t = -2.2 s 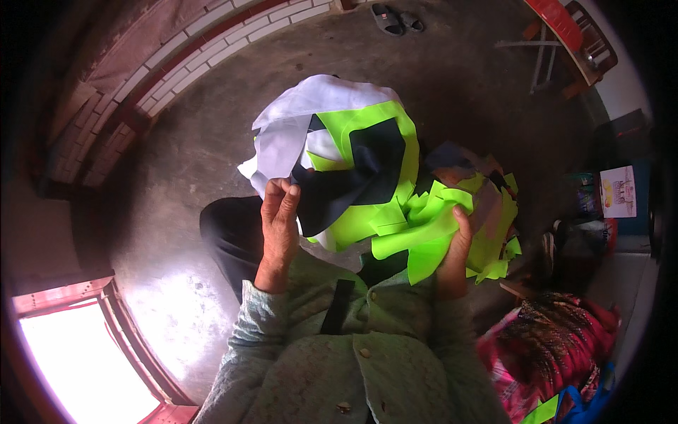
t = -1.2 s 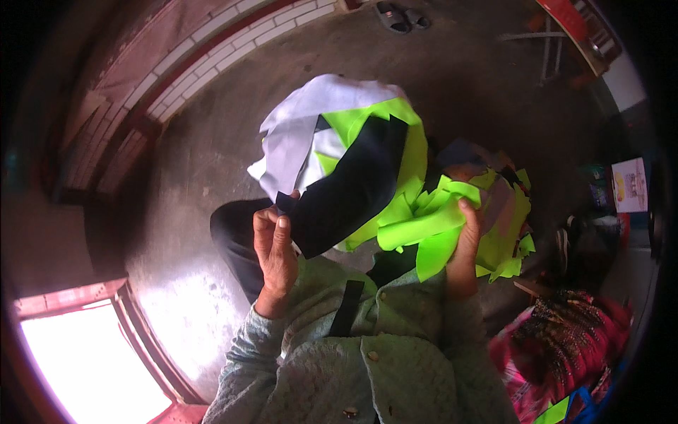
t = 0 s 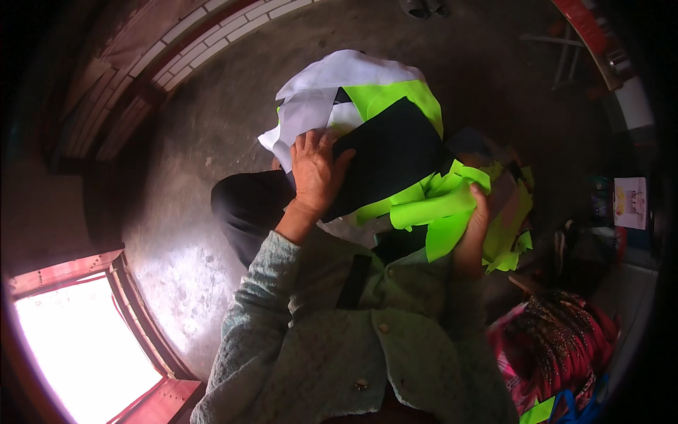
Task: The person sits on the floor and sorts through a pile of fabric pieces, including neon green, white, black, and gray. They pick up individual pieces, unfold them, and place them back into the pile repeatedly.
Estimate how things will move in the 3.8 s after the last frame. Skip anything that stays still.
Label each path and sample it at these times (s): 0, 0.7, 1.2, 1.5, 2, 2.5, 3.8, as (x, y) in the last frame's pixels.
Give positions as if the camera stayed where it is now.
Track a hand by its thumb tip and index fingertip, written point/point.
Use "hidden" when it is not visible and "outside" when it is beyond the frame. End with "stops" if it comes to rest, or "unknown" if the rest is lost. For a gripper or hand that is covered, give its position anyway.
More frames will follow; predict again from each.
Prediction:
black fabric piece: (373, 161) (388, 149) (366, 153) stops
wide neon green fabric piece: (445, 189) (445, 190) (437, 190) (450, 188) (446, 193) (444, 196) (352, 111)
large neon green fabric piece: (443, 218) (441, 219) (439, 223) (437, 233) (432, 233) (431, 236) (432, 220)
left hand: (346, 152)/(335, 134) (366, 139)/(363, 114) (414, 176)/(412, 152) (444, 205)/(442, 175) (445, 207)/(439, 187) (445, 215)/(437, 196) (325, 119)/(318, 102)
right hand: (473, 186)/(468, 174) (472, 187)/(470, 176) (477, 189)/(472, 175) (470, 196)/(462, 180) (460, 194)/(456, 178) (454, 205)/(452, 182) (452, 188)/(455, 180)

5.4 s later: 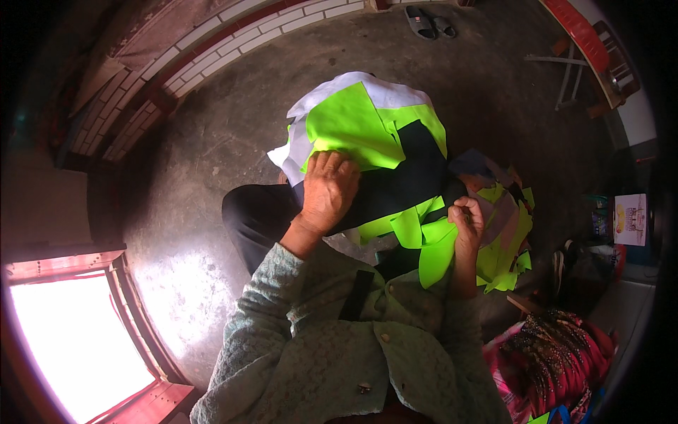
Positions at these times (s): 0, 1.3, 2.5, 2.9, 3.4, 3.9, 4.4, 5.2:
large neon green fabric piece: hidden (434, 243) (431, 249) (411, 124) (397, 132) (399, 132) (405, 136) (405, 136)
left hand: (353, 176)/(354, 169) (320, 164)/(311, 144) (374, 188)/(368, 157) (374, 189)/(368, 157) unknown

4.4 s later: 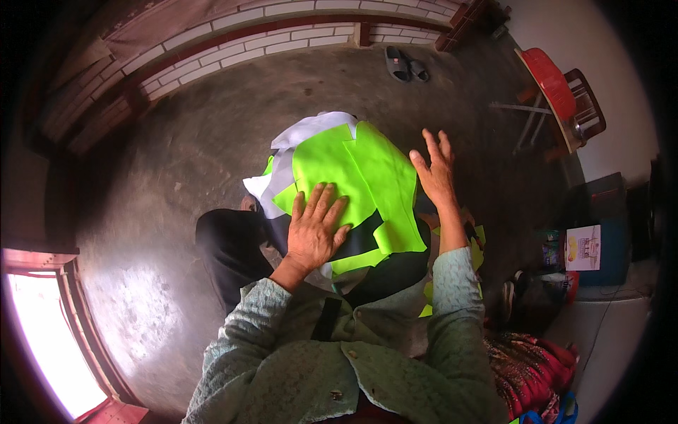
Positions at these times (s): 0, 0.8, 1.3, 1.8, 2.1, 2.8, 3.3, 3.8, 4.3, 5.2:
large neon green fabric piece: (389, 182) (389, 182) (384, 179) (385, 204) stops
beige fabric piece: hidden hidden hidden hidden hidden (461, 263) (461, 263) (461, 263) (469, 265) (482, 269)
long gray fabric piece with writing: hidden hidden hidden hidden hidden (450, 256) (450, 256) (455, 251) (462, 254) (474, 274)
right hand: (412, 155)/(428, 130) (390, 213)/(391, 167) (392, 246)/(374, 228) (357, 252)/(366, 214) (350, 258)/(360, 216) (426, 253)/(438, 238) (425, 289)/(432, 291) (430, 269)/(449, 273) (448, 283)/(456, 284) (475, 296)/(478, 294)

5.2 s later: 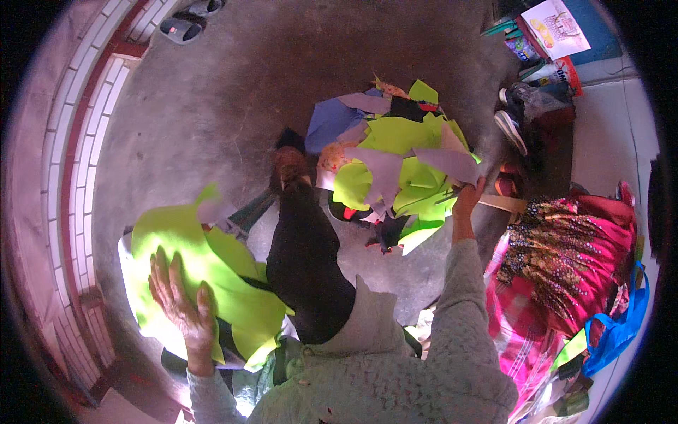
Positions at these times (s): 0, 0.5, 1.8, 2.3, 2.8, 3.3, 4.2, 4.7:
beige fabric piece: (456, 140) (499, 101) (182, 305) (174, 325) (176, 346) (150, 387) (150, 357) (168, 305)
long gray fabric piece with writing: (447, 163) (518, 156) (210, 324) (207, 324) (210, 335) (209, 338) (247, 338) (253, 334)
long neon green fabric strip: hidden (491, 157) (256, 310) (257, 311) (254, 314) (241, 311) (280, 294) (284, 291)
left hand: (203, 283)/(175, 253) (207, 265)/(179, 240) (172, 344)/(177, 322) (174, 331)/(157, 324) (152, 351)/(141, 342) (131, 384)/(126, 374) (121, 365)/(117, 349) (161, 328)/(153, 320)
right hand: (469, 178)/(473, 172) (537, 157)/(528, 147) (222, 280)/(217, 260) (230, 280)/(223, 267) (231, 284)/(224, 274) (224, 280)/(228, 276) (284, 275)/(272, 240) (283, 276)/(270, 248)

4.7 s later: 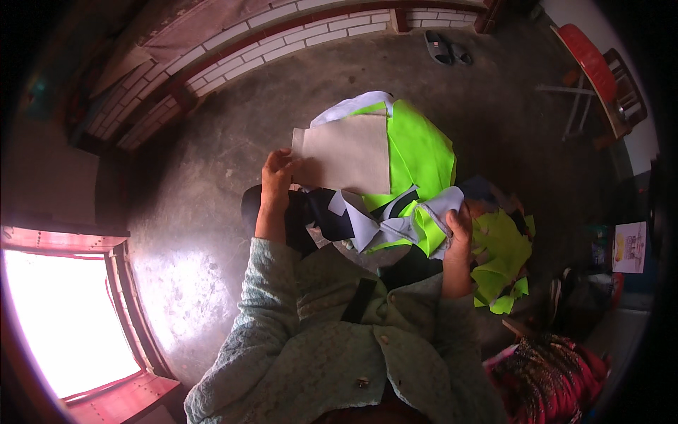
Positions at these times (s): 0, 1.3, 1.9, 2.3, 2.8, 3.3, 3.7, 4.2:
long gray fabric piece with writing: (394, 228) (416, 202) (418, 203) (412, 196) (414, 194) (428, 195) (422, 198) (422, 203)
long neon green fabric strip: (427, 228) (450, 233) (447, 233) (443, 227) (443, 232) (447, 235) (465, 254) (551, 278)
left hand: (298, 160)/(293, 151) (337, 217)/(340, 204) (319, 208)/(322, 201) (324, 200)/(326, 194) (322, 184)/(318, 168) (388, 215)/(398, 192) unknown
right hand: (449, 214)/(446, 198) (504, 219)/(490, 206) (502, 221)/(494, 206) (493, 215)/(488, 204) (486, 214)/(483, 204) (494, 227)/(491, 218) (513, 250)/(512, 239) (567, 279)/(569, 271)

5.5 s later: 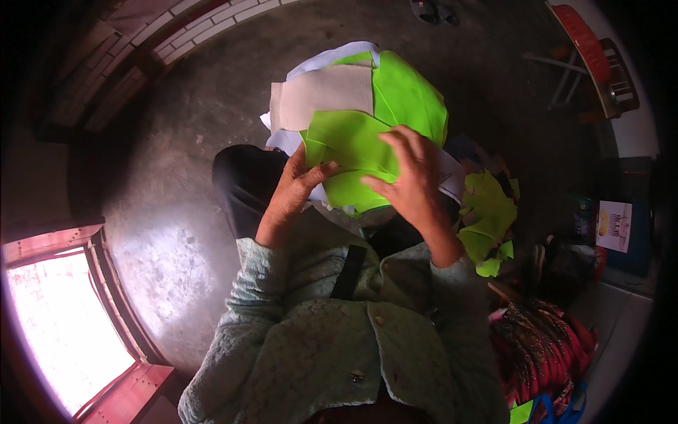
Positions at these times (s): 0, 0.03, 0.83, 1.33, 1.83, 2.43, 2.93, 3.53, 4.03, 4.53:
long neon green fabric strip: (352, 154) (352, 152) (423, 158) (427, 135) (376, 125) (370, 120) stops
left hand: (334, 164)/(332, 134) (336, 166)/(334, 134) (345, 184)/(345, 146) (355, 204)/(364, 177) (371, 211)/(378, 194) (355, 217)/(359, 209) (371, 96)/(367, 77) (365, 99)/(364, 74) (369, 100)/(361, 73) (366, 102)/(357, 74)
right hand: (367, 178)/(384, 134) (360, 179)/(376, 132) (469, 135)/(456, 123) (502, 83)/(488, 70) (407, 55)/(422, 38) (359, 137)/(361, 101) (351, 140)/(360, 103) (471, 177)/(475, 167) (449, 242)/(452, 242) (450, 226)/(458, 227)

